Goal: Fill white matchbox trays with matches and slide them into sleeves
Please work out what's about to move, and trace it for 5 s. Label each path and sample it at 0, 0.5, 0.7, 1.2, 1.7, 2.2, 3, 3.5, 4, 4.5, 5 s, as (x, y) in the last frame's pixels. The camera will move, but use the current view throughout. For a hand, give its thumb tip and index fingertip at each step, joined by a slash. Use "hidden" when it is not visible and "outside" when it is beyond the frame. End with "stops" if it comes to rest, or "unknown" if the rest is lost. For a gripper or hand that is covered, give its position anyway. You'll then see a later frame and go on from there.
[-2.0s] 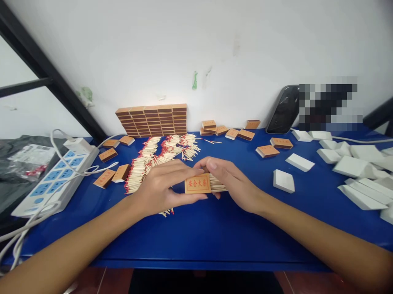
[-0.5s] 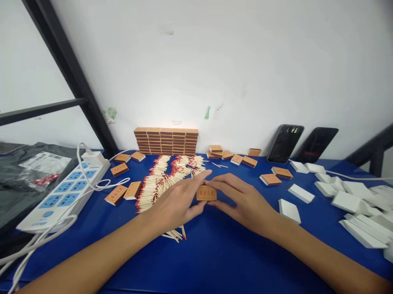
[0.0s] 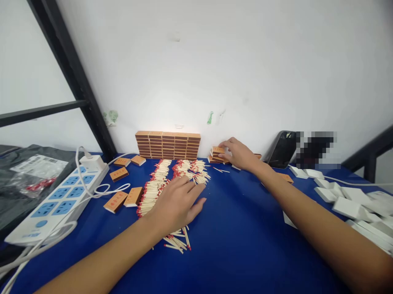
orange matchbox sleeve with red lettering: (219, 150) (219, 149) (218, 151) (219, 151) (208, 157) (211, 154) (204, 157) stops
orange matchbox sleeve: (139, 160) (139, 160) (139, 160) (139, 160) (139, 160) (139, 160) (139, 160) (139, 160) (138, 160) (139, 163) (163, 160)
orange matchbox sleeve: (217, 155) (216, 157) (215, 158) (214, 160) (214, 172) stops
left hand: (203, 198)/(205, 189) (205, 201)/(208, 194) (204, 200)/(206, 194) (201, 196)/(203, 191) (201, 197)/(203, 193) (202, 199)/(203, 196) (204, 201)/(204, 198) (201, 196)/(200, 195) (135, 163)/(144, 158) (138, 167)/(140, 160) (167, 168)/(164, 156)
right hand: (219, 153)/(219, 148) (215, 151)/(218, 149) (214, 153)/(219, 150) (218, 151)/(220, 152) (208, 158)/(208, 159) (212, 155)/(212, 156) (203, 158)/(201, 158) (203, 161)/(201, 159) (209, 146)/(209, 150) (245, 126)/(246, 131) (216, 149)/(211, 148)

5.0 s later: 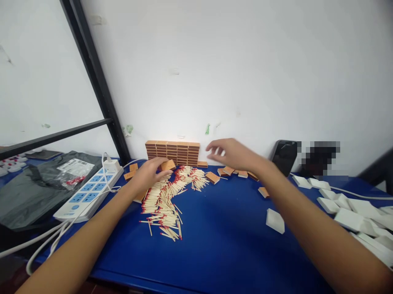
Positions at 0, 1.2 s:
orange matchbox sleeve: (168, 166) (228, 194)
left hand: (170, 172)/(169, 162) (143, 170)/(141, 170)
right hand: (209, 157)/(207, 156) (234, 176)/(235, 172)

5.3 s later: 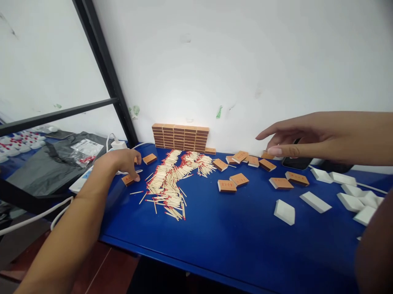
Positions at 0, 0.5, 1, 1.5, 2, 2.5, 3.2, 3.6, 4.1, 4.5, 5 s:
white matchbox tray: (284, 212) (284, 212) (284, 212) (282, 203) (198, 164) (189, 163) (197, 181) (199, 185) stops
orange matchbox sleeve: (130, 179) (142, 157) (139, 171) stops
red-tipped match: hidden hidden hidden hidden hidden hidden (210, 174) (200, 187) (200, 188) hidden hidden
left hand: (137, 178)/(140, 164) (148, 148)/(147, 136) (156, 155)/(150, 151) (186, 161)/(187, 160) (197, 175)/(202, 157) (188, 160)/(193, 158) (196, 189)/(194, 180) (199, 190)/(197, 184) (198, 191)/(198, 182) (195, 187)/(196, 177) (197, 191)/(196, 180)

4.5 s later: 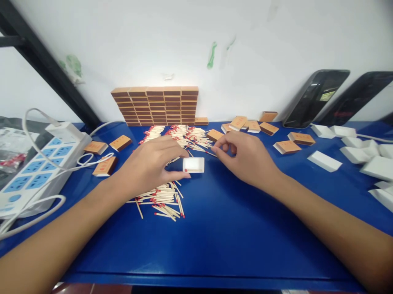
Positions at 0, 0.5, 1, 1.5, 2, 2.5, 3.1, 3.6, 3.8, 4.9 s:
white matchbox tray: (193, 165) (193, 168) (192, 168) (185, 166) (187, 169) (187, 167) (189, 168) (191, 166) (189, 161) (193, 170)
red-tipped match: (210, 153) (206, 145) (192, 171) hidden hidden hidden hidden hidden hidden hidden
red-tipped match: hidden hidden hidden hidden (197, 152) (197, 152) (188, 162) hidden hidden hidden
left hand: (189, 174)/(188, 160) (191, 177)/(188, 163) (188, 177)/(194, 147) (180, 172)/(185, 146) (183, 176)/(191, 148) (183, 175)/(190, 145) (184, 173)/(191, 141) (185, 173)/(192, 139) (184, 170)/(188, 137) (188, 177)/(198, 146)
right hand: (216, 147)/(218, 151) (212, 150)/(216, 155) (199, 168)/(198, 171) (196, 156)/(197, 157) (204, 150)/(204, 153) (204, 151)/(204, 155) (197, 159)/(197, 163) (203, 149)/(206, 153) (206, 150)/(209, 154) (195, 168)/(194, 171)

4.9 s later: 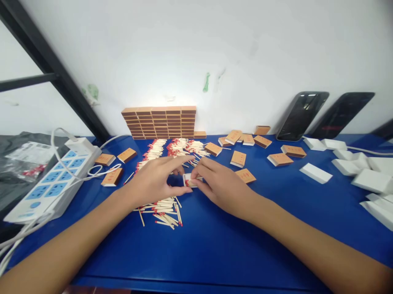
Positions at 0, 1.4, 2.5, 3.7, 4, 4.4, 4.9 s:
white matchbox tray: (190, 180) (187, 169) stops
red-tipped match: hidden hidden (201, 176) (210, 186) stops
red-tipped match: hidden hidden hidden (205, 174) (204, 173) (203, 170) (198, 163)
left hand: (187, 186)/(196, 158) (185, 178)/(186, 147) (184, 175)/(183, 145) (184, 174)/(184, 145) (187, 177)/(187, 148) stops
right hand: (194, 178)/(193, 181) (202, 165)/(208, 169) (206, 170)/(205, 173) (206, 168)/(207, 173) (206, 172)/(209, 176) (207, 167)/(212, 172) (207, 161)/(203, 167)

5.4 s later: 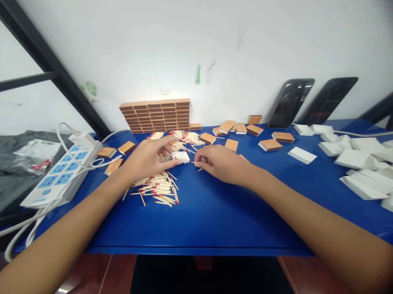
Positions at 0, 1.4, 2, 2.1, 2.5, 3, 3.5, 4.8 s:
left hand: (183, 162)/(180, 141) (183, 167)/(181, 154) (182, 167)/(180, 159) (182, 167)/(179, 159) (183, 167)/(180, 157) stops

